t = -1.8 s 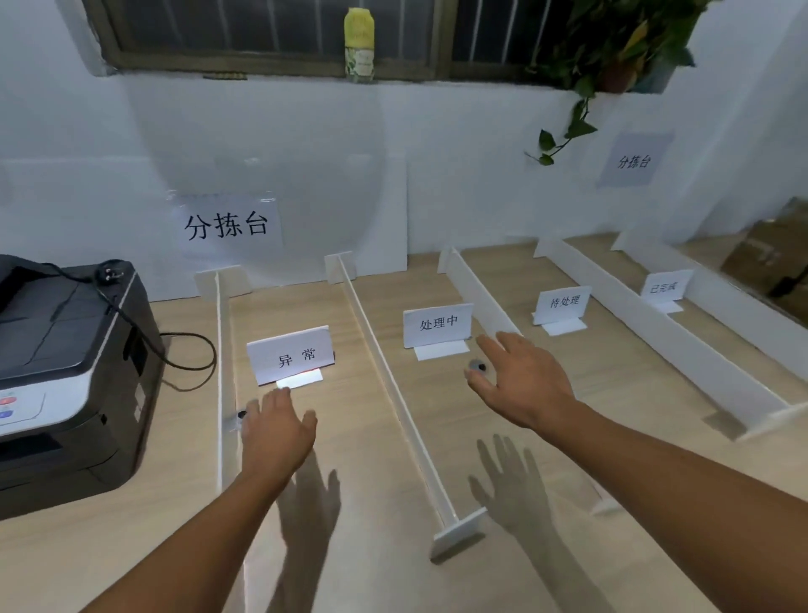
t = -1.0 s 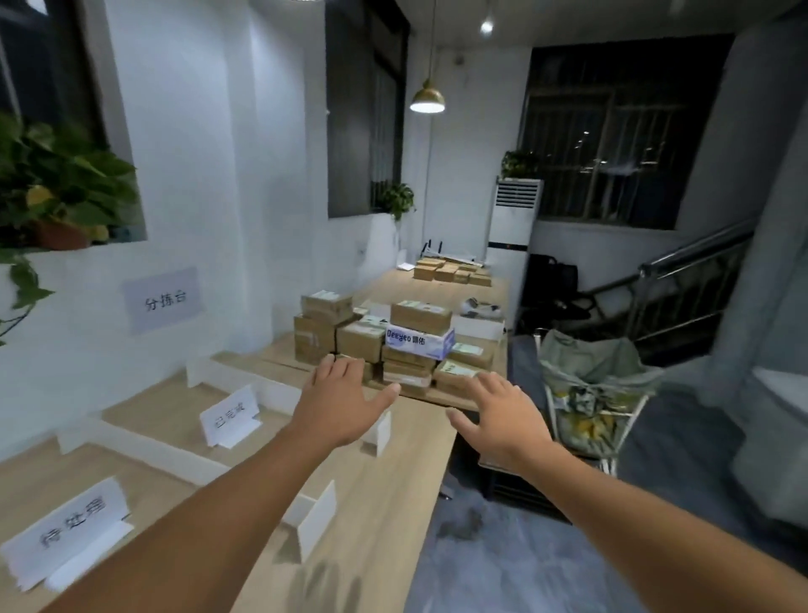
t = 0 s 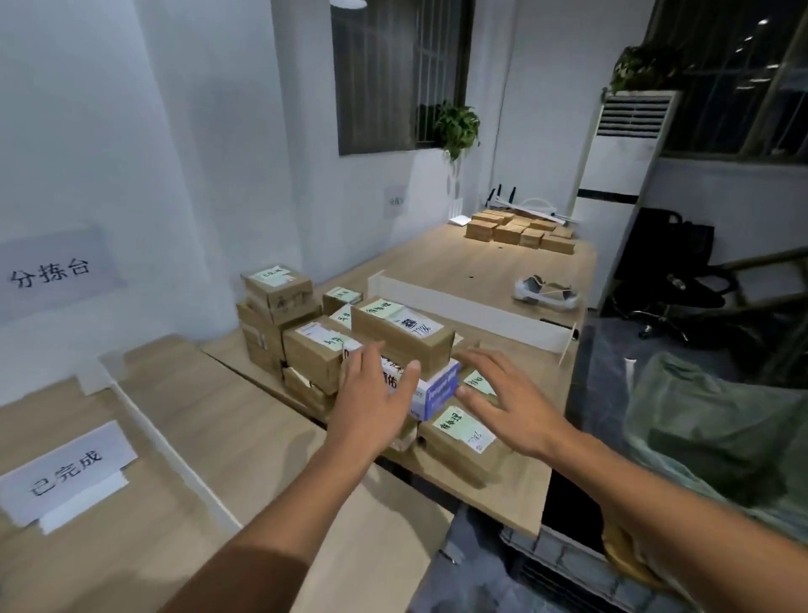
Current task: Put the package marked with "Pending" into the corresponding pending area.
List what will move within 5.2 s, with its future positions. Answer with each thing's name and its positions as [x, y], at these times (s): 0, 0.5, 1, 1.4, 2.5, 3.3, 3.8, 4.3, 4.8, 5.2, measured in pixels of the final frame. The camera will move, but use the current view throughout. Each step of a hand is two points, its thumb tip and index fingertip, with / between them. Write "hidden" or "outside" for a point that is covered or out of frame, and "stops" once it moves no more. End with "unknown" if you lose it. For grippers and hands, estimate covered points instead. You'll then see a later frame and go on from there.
narrow cardboard box with green Pending note: [401, 334] [401, 334] [405, 334] [395, 326] outside hidden outside outside hidden hidden
left hand: [414, 359]/[382, 338] [427, 320]/[389, 311] [429, 321]/[396, 303] [451, 314]/[411, 288] outside unknown
right hand: [458, 386]/[456, 349] [445, 312]/[429, 297] [437, 322]/[417, 296] [453, 321]/[418, 283] outside unknown

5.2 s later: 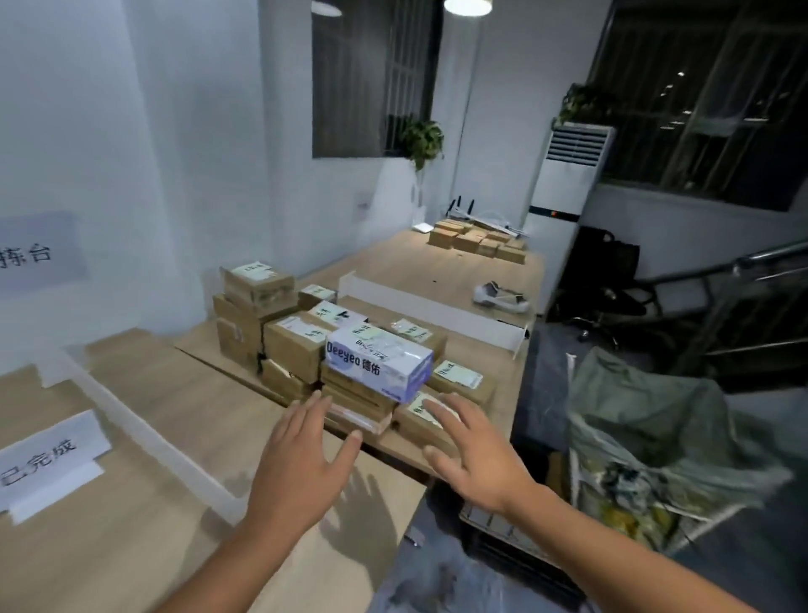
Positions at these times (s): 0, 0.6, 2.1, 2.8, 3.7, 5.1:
white and blue box with green Pending note: [377, 361] [403, 339] [142, 595] outside outside hidden
wide taped cardboard box with green Pending note: [427, 420] [427, 420] hidden hidden hidden [436, 401]
left hand: [353, 430]/[328, 393] [398, 347]/[372, 338] outside outside outside [444, 397]/[422, 390]
right hand: [428, 445]/[428, 398] [440, 339]/[430, 324] [213, 576]/[125, 529] outside outside [449, 403]/[440, 389]

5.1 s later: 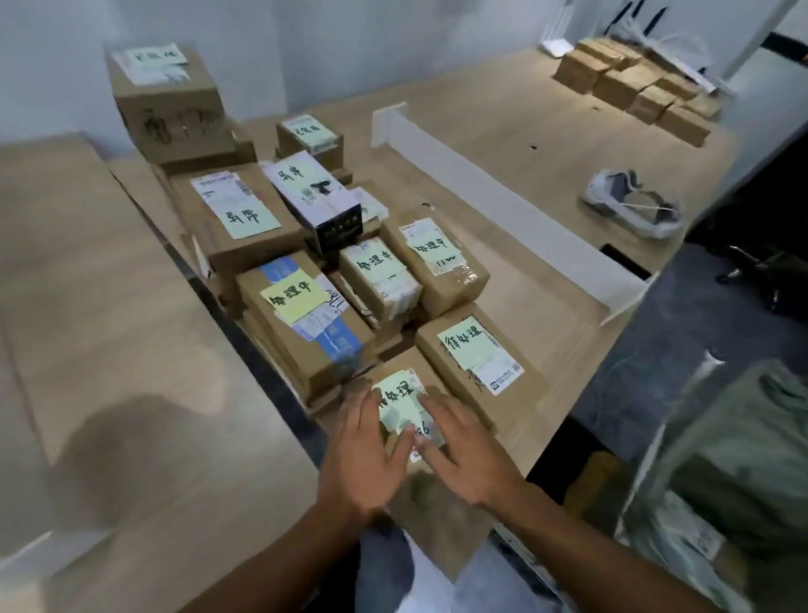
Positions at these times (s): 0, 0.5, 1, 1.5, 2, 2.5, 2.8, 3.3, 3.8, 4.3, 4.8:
wide taped cardboard box with green Pending note: [404, 411] [413, 415] [411, 444] outside hidden hidden hidden outside outside stops
left hand: [411, 422]/[384, 385] [414, 432]/[390, 385] [414, 470]/[361, 430] outside unknown
right hand: [417, 434]/[421, 390] [425, 432]/[426, 376] [432, 460]/[424, 400] outside/[127, 549] unknown

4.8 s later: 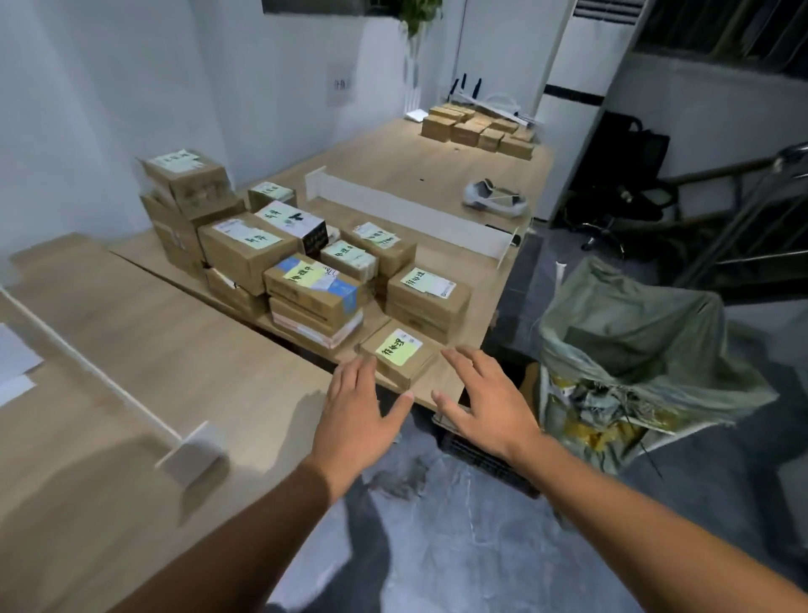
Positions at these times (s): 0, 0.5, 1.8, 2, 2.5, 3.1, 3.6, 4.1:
small flat cardboard box with yellow Pending note: [399, 351] [398, 350] [47, 488] outside outside outside outside outside
left hand: [408, 388]/[370, 350] [406, 334]/[378, 325] [71, 516]/outside outside unknown
right hand: [436, 390]/[447, 346] [421, 326]/[418, 306] [113, 477]/[46, 415] outside outside outside outside outside

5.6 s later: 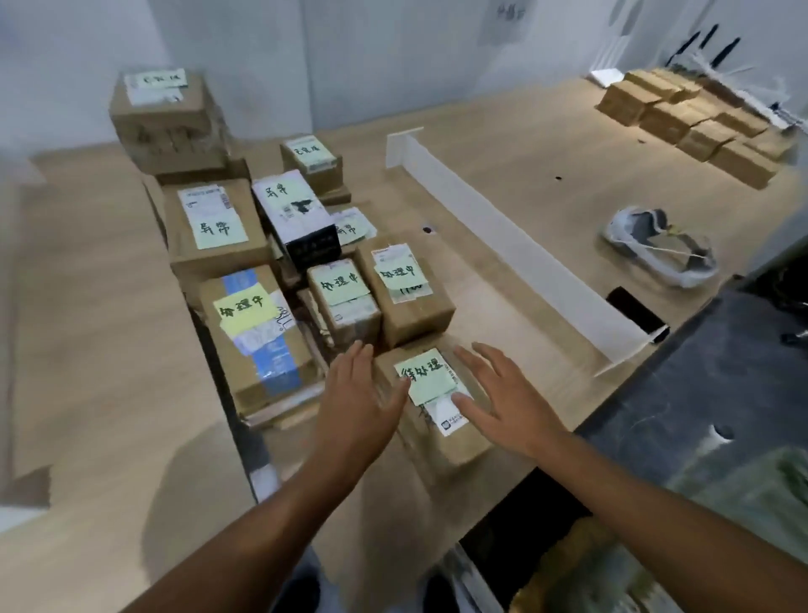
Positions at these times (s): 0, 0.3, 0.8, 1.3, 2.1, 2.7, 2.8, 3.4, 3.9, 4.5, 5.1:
thick cardboard box with green Pending note: [436, 402] [431, 400] [403, 434] outside hidden outside outside outside outside outside outside
left hand: [406, 376]/[366, 342] [430, 407]/[383, 390] [408, 462]/[376, 421] unknown
right hand: [456, 392]/[459, 345] [457, 397]/[451, 351] [431, 460]/[421, 397] unknown

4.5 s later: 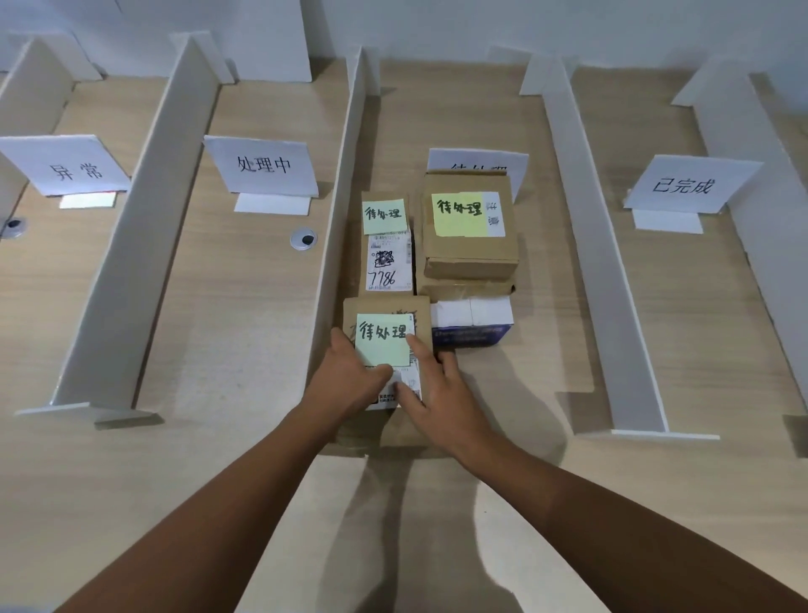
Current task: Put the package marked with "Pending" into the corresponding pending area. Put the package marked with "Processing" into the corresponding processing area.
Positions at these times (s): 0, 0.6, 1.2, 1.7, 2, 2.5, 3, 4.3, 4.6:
left hand: [386, 369]/[355, 341] outside outside outside outside outside outside unknown
right hand: [399, 382]/[413, 335] outside unknown

